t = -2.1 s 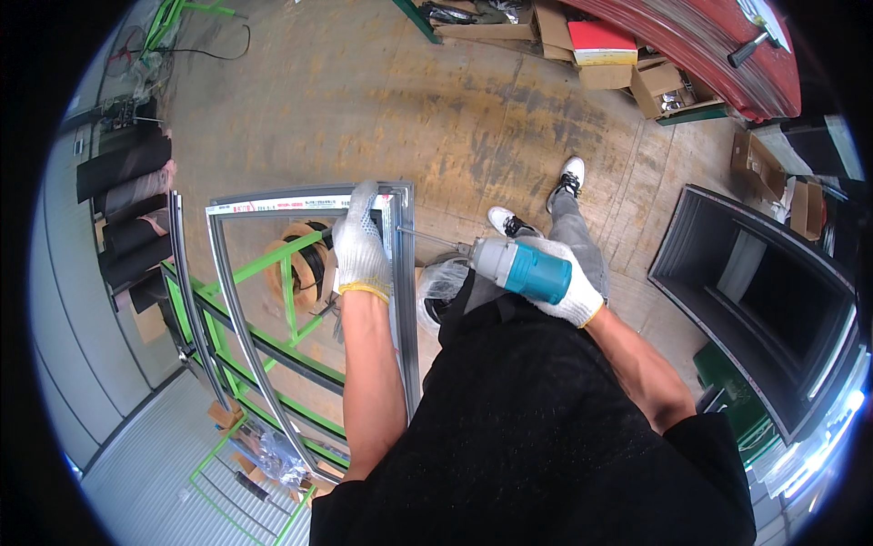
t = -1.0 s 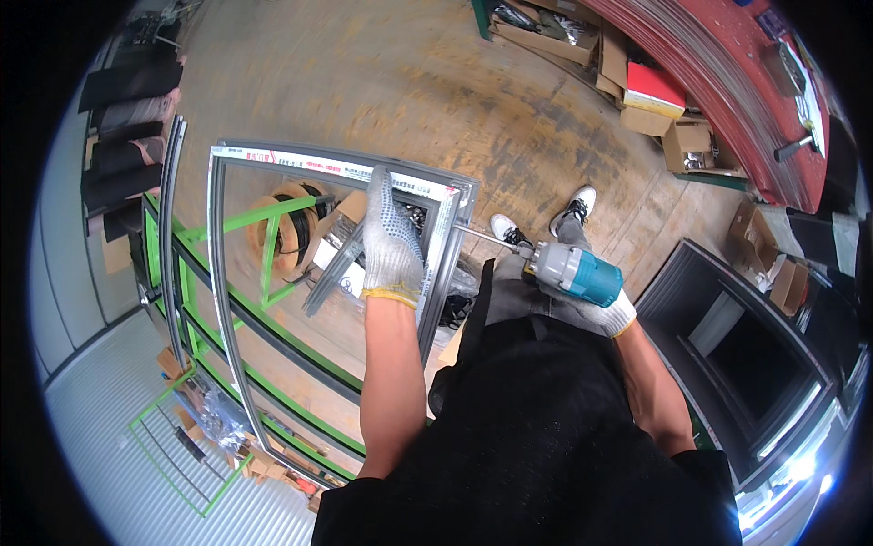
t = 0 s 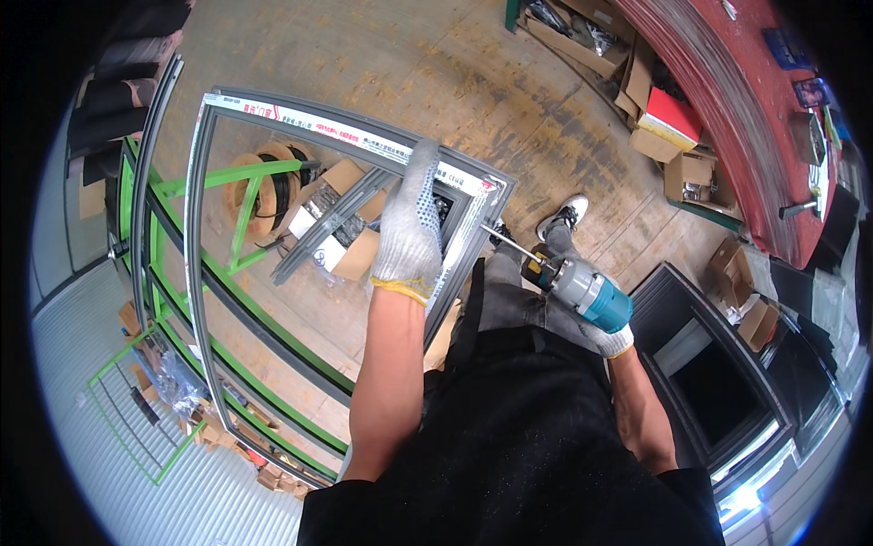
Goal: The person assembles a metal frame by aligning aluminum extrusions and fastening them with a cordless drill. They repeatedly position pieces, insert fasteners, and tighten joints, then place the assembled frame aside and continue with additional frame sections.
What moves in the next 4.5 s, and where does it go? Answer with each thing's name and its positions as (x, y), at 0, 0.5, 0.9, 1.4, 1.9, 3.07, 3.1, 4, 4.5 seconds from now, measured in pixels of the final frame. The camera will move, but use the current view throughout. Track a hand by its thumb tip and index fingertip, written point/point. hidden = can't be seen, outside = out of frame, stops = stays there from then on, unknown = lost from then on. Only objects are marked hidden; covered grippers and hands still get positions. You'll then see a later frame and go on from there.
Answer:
teal cordless drill: (589, 293) (583, 293) (591, 309) (657, 231) (609, 109) (539, 119) (541, 120) (570, 103) (563, 111)
rectangular aluminum frame: (321, 280) (321, 282) (316, 282) (305, 277) (294, 274) (313, 329) (315, 330) (333, 343) (316, 355)
left hand: (425, 143)/(447, 146) (421, 148)/(443, 149) (416, 150)/(439, 152) (398, 250)/(410, 240) (494, 224)/(500, 215) (473, 260)/(477, 257) (474, 261)/(478, 258) (507, 387)/(517, 374) (531, 379)/(527, 365)
right hand: (560, 296)/(559, 280) (558, 299)/(555, 281) (567, 315)/(569, 298) (630, 240)/(628, 226) (611, 155)/(583, 127) (555, 156)/(516, 145) (557, 158)/(520, 147) (582, 135)/(556, 120) (572, 150)/(544, 132)

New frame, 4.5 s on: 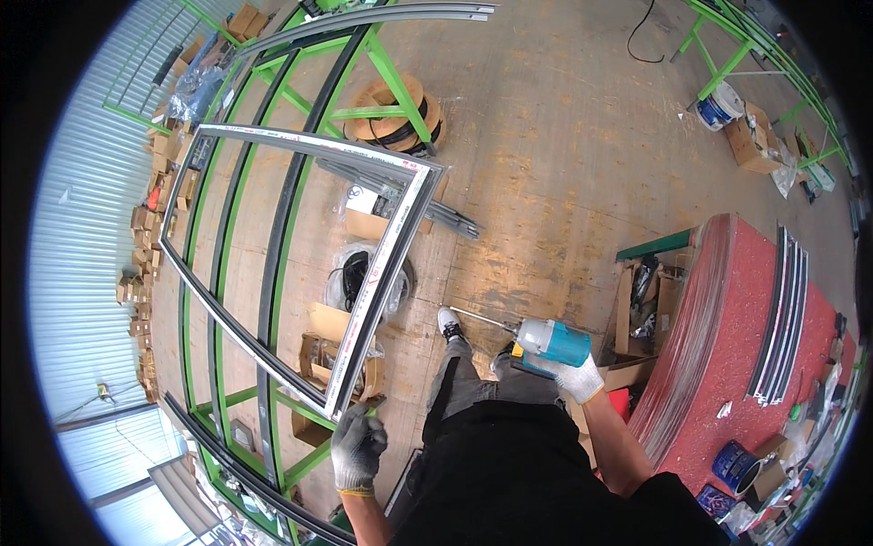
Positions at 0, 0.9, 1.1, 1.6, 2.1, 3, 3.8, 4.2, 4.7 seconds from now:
teal cordless drill: (552, 341) (555, 317) (534, 311) (538, 291) (505, 273) (508, 263) (513, 262) (534, 277) (580, 265)
rectangular aluminum frame: (286, 246) (282, 229) (286, 222) (286, 222) (296, 217) (303, 205) (300, 209) (295, 209) (284, 200)
left hand: (356, 417)/(363, 408) (389, 238)/(406, 248) (393, 232)/(411, 243) (384, 215)/(387, 228) (409, 183)/(417, 193) (412, 176)/(413, 190) (411, 184)/(412, 197) (392, 179)/(403, 200) (346, 226)/(357, 218)
right hand: (527, 361)/(530, 335) (522, 329)/(528, 302) (508, 322)/(514, 294) (505, 310)/(512, 282) (483, 294)/(494, 260) (480, 282)/(490, 254) (489, 279)/(497, 254) (508, 287)/(513, 264) (552, 279)/(555, 262)

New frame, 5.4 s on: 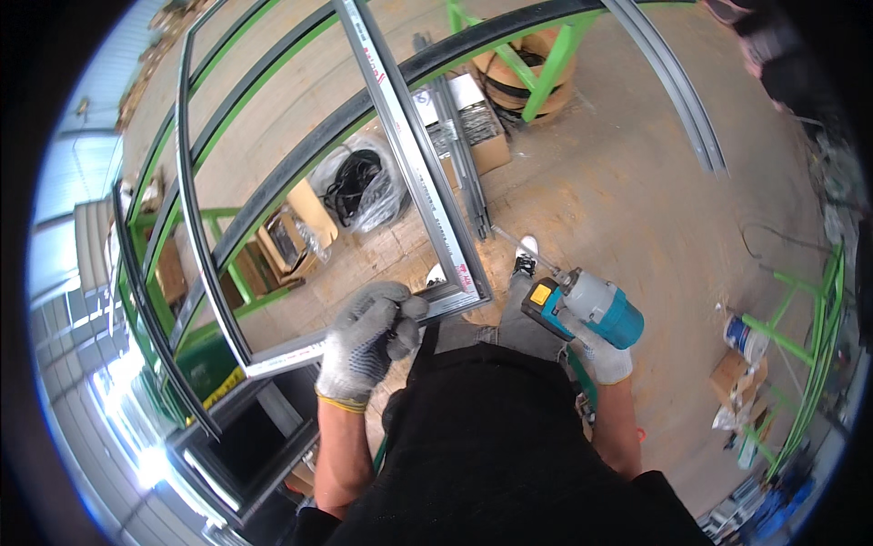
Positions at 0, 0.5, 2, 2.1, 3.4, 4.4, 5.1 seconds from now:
teal cordless drill: (599, 308) (610, 289) (577, 212) (576, 211) (576, 209) (578, 207) (585, 197)
rectangular aluminum frame: (307, 184) (307, 184) (313, 216) (312, 219) (319, 231) (317, 230) (316, 223)
left hand: (385, 298)/(401, 291) (454, 312)/(471, 319) (456, 284)/(457, 283) (456, 284)/(458, 284) (458, 283)/(447, 277) (456, 285)/(451, 279) (412, 296)/(440, 297)
right hand: (561, 319)/(575, 297) (593, 310)/(584, 291) (571, 253)/(552, 226) (572, 251)/(556, 226) (562, 248)/(548, 225) (564, 244)/(549, 223) (568, 233)/(557, 209)

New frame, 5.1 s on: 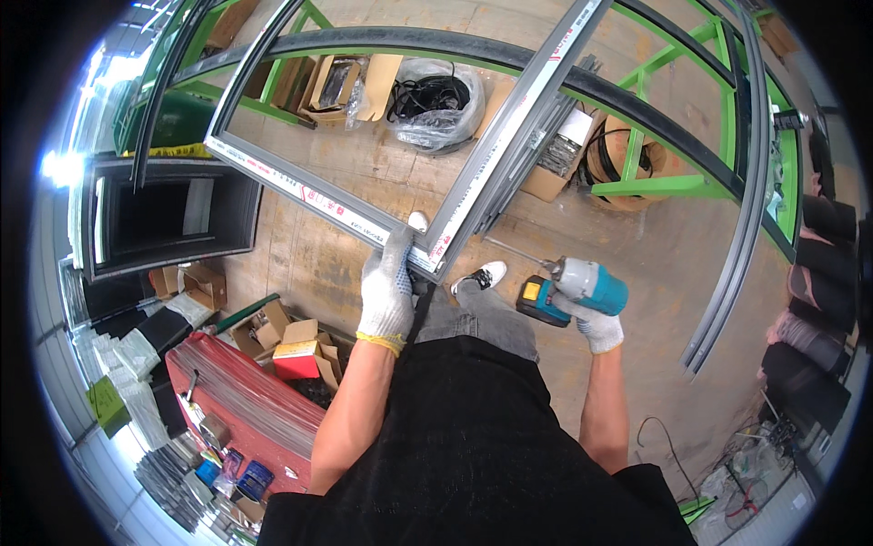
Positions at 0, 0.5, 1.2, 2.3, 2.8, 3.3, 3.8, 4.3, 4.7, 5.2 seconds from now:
teal cordless drill: (588, 287) (586, 335) (355, 340) (365, 332) (391, 272) (328, 418) (244, 491) (250, 489) stops
rectangular aluminum frame: (396, 96) (423, 55) (416, 50) (416, 39) (486, 96) hidden hidden hidden (492, 175) (454, 3)
left hand: (402, 225)/(419, 246) (418, 195)/(400, 188) (474, 198)/(467, 196) (488, 190)/(484, 198) (483, 183)/(499, 178) (501, 110)/(497, 101) (371, 285)/(364, 279) (310, 325)/(315, 325) (360, 161)/(361, 172) (264, 67)/(258, 73)
right hand: (551, 297)/(561, 274) (546, 326)/(562, 318) (339, 299)/(360, 303) (374, 303)/(390, 298) (386, 253)/(408, 255) (344, 368)/(358, 386) (278, 466)/(277, 475) (280, 472)/(281, 473) (290, 417)/(293, 425) (389, 237)/(415, 239)

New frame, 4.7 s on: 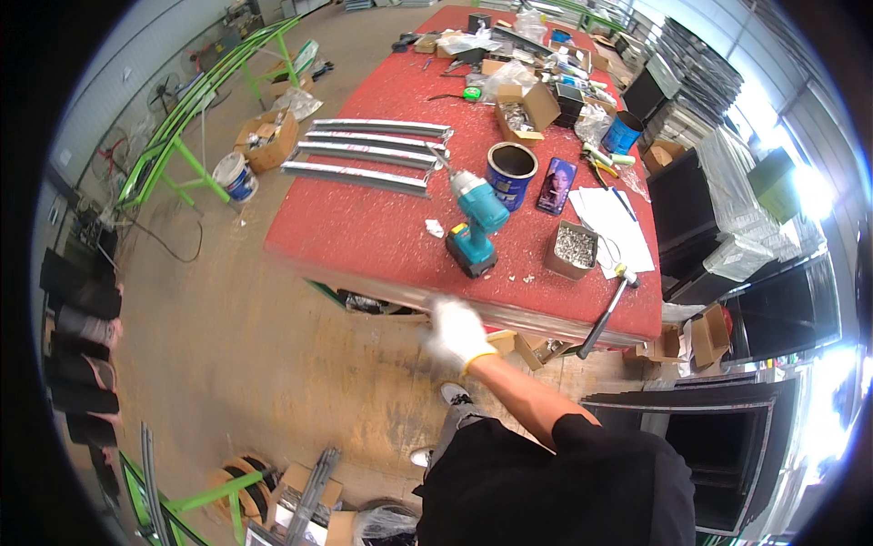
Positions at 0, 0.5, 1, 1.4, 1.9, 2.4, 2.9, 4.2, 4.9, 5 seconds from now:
rectangular aluminum frame: (266, 538) outside outside outside (198, 510) (325, 469) (586, 463) (672, 483) (699, 478) (699, 478)
left hand: outside outside outside outside outside (183, 476)/(179, 477) (478, 369)/(461, 343) (725, 428)/(728, 408) (668, 429)/(664, 422) (666, 434)/(662, 427)
right hand: (426, 330)/(434, 306) (299, 528)/(291, 519) (268, 521)/(253, 508) (273, 510)/(257, 488) (175, 482)/(149, 444) (413, 444)/(449, 414) (664, 491)/(692, 485) outside outside outside

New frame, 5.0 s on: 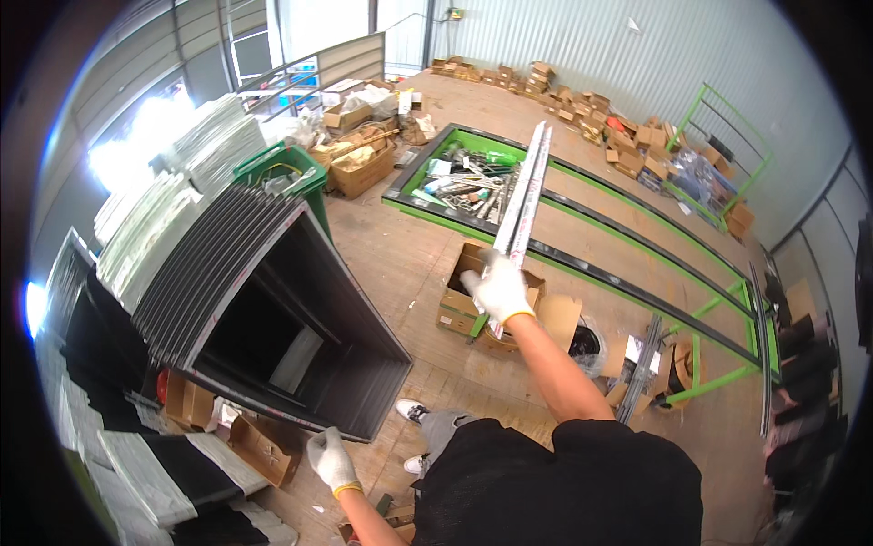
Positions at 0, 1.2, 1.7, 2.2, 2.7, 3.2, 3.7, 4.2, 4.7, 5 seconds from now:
long aluminum extrusion: (529, 218) (587, 247) (584, 245) (568, 202) (543, 220) (573, 241) stops
long aluminum extrusion: (761, 348) (761, 348) (761, 348) (761, 358) (751, 350) (720, 333) (709, 318) (708, 324) (708, 324) (699, 322)
long aluminum extrusion: (767, 348) (767, 348) (767, 348) (766, 358) (756, 351) (727, 334) (718, 321) (731, 325) (743, 338) (743, 338)
left hand: (328, 429)/(327, 434) (546, 338)/(549, 354) (550, 359)/(537, 356) (499, 350)/(484, 338) (494, 341)/(484, 338) (538, 356)/(526, 343) (541, 354)/(524, 343) stops
right hand: (465, 277)/(477, 265) (566, 340)/(575, 331) (582, 332)/(578, 314) (748, 396)/(760, 397) (743, 415)/(753, 402) (708, 407)/(726, 391) (704, 377)/(715, 375) (723, 376)/(722, 381) (715, 387)/(724, 382) (684, 400)/(683, 393)

